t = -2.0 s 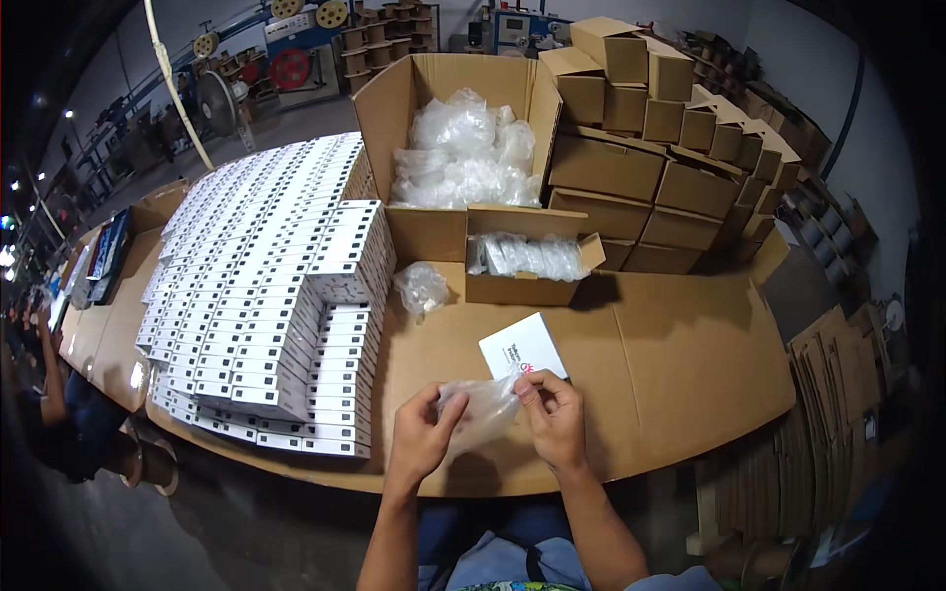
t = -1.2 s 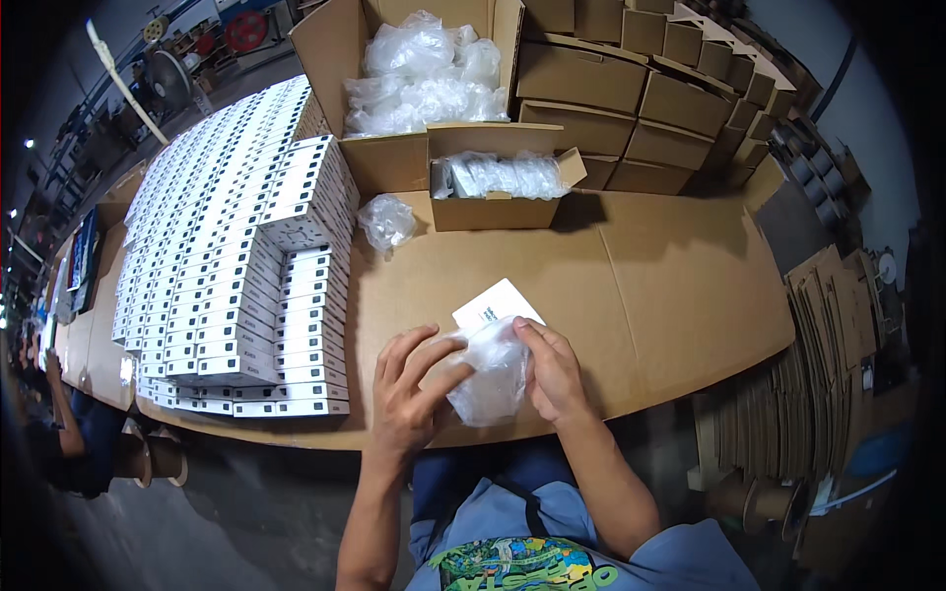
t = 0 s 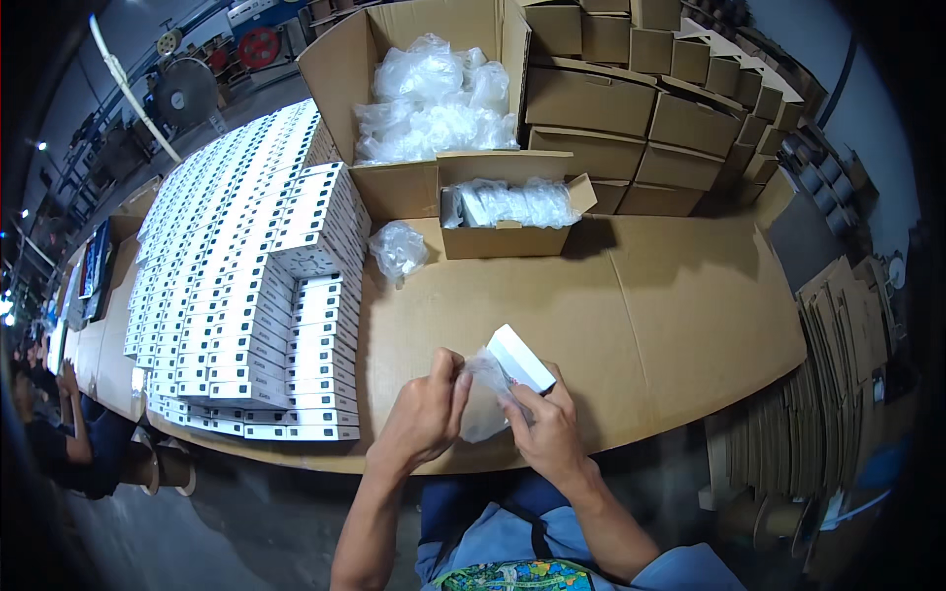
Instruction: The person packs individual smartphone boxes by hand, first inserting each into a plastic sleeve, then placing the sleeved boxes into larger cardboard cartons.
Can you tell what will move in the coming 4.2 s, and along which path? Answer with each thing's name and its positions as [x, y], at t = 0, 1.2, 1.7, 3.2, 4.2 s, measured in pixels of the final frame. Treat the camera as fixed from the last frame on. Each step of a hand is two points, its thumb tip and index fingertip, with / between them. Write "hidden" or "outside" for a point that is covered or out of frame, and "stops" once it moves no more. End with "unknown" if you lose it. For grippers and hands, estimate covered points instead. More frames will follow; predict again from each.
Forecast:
white smartphone box: [520, 361] [496, 365] [489, 376] [472, 384] [473, 379]
clear plastic sleeve: [482, 396] [479, 407] [492, 409] [477, 385] [476, 370]
left hand: [468, 378]/[461, 366] [491, 426]/[481, 399] [497, 429]/[490, 393] [450, 382]/[461, 363] [426, 361]/[449, 360]
right hand: [503, 402]/[509, 390] [524, 379]/[551, 342] [523, 361]/[523, 338] [502, 388]/[494, 370] [502, 397]/[486, 374]

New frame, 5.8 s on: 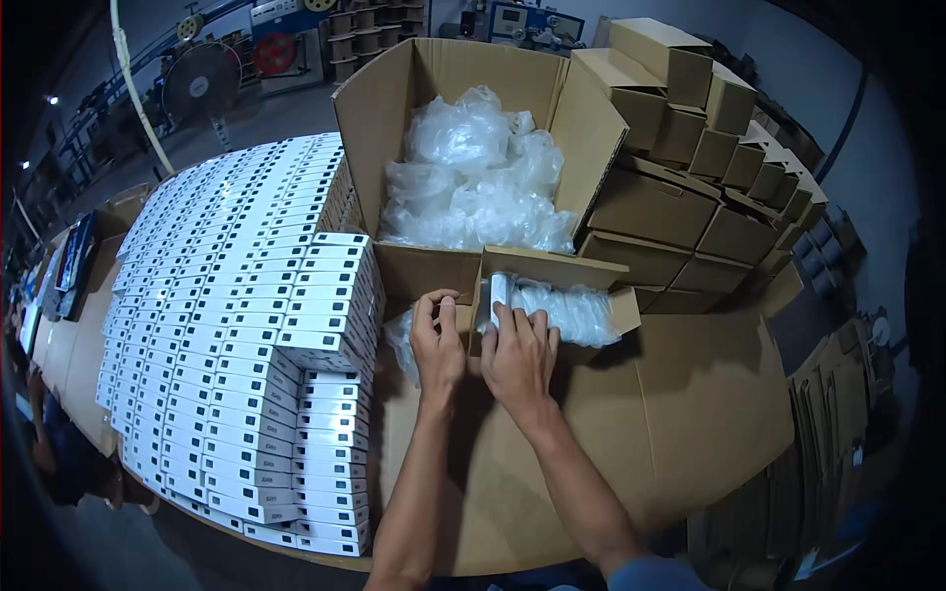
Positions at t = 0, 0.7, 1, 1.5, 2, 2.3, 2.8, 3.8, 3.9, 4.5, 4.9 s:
white smartphone box: [500, 295] [493, 299] [481, 308] [478, 424] [472, 454] hidden hidden hidden hidden hidden hidden
clear plastic sleeve: [500, 297] [493, 299] [481, 308] [478, 424] [472, 454] hidden hidden hidden hidden hidden hidden
small brown cardboard carton: [550, 313] [552, 315] [542, 318] [546, 417] [545, 443] [543, 449] [542, 449] [546, 463] [551, 469] [550, 454] [543, 452]
left hand: [445, 298]/[454, 296] [495, 300]/[466, 281] [470, 315]/[471, 284] [464, 429]/[459, 420] [506, 490]/[465, 407] [519, 497]/[467, 414] [535, 491]/[467, 409] [511, 494]/[480, 468] [513, 495]/[482, 463] [516, 487]/[496, 454] [507, 490]/[501, 452]
right hand: [489, 332]/[501, 311] [623, 336]/[636, 333] [611, 308]/[604, 331] [623, 399]/[609, 420] [579, 482]/[615, 403] [569, 485]/[613, 400] [555, 484]/[604, 417] [576, 489]/[614, 475] [574, 507]/[604, 489] [560, 500]/[580, 477] [560, 491]/[571, 484]

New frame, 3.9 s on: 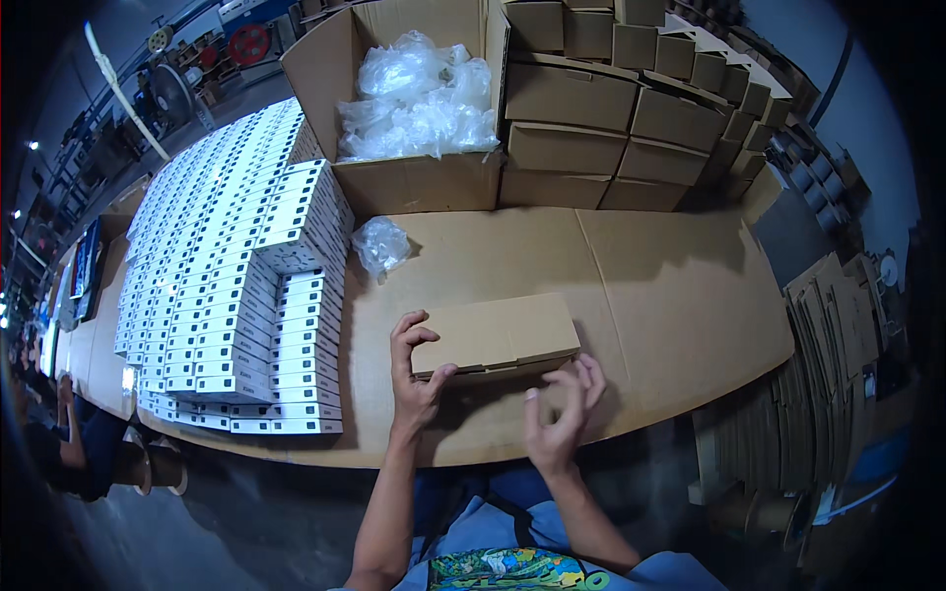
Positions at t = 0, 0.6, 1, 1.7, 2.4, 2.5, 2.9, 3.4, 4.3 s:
left hand: [459, 365]/[433, 340] [467, 363]/[444, 329] [459, 366]/[450, 329] [432, 354]/[453, 346] [459, 381]/[460, 349] [462, 379]/[461, 356] [478, 376]/[471, 369] [482, 370]/[474, 370] [474, 350]/[458, 332]
right hand: [533, 389]/[562, 368] [516, 379]/[530, 351] [517, 372]/[527, 363] [564, 346]/[565, 338] [519, 374]/[521, 352] [513, 371]/[515, 356] [512, 368]/[519, 363] [510, 368]/[520, 364] [534, 362]/[550, 311]

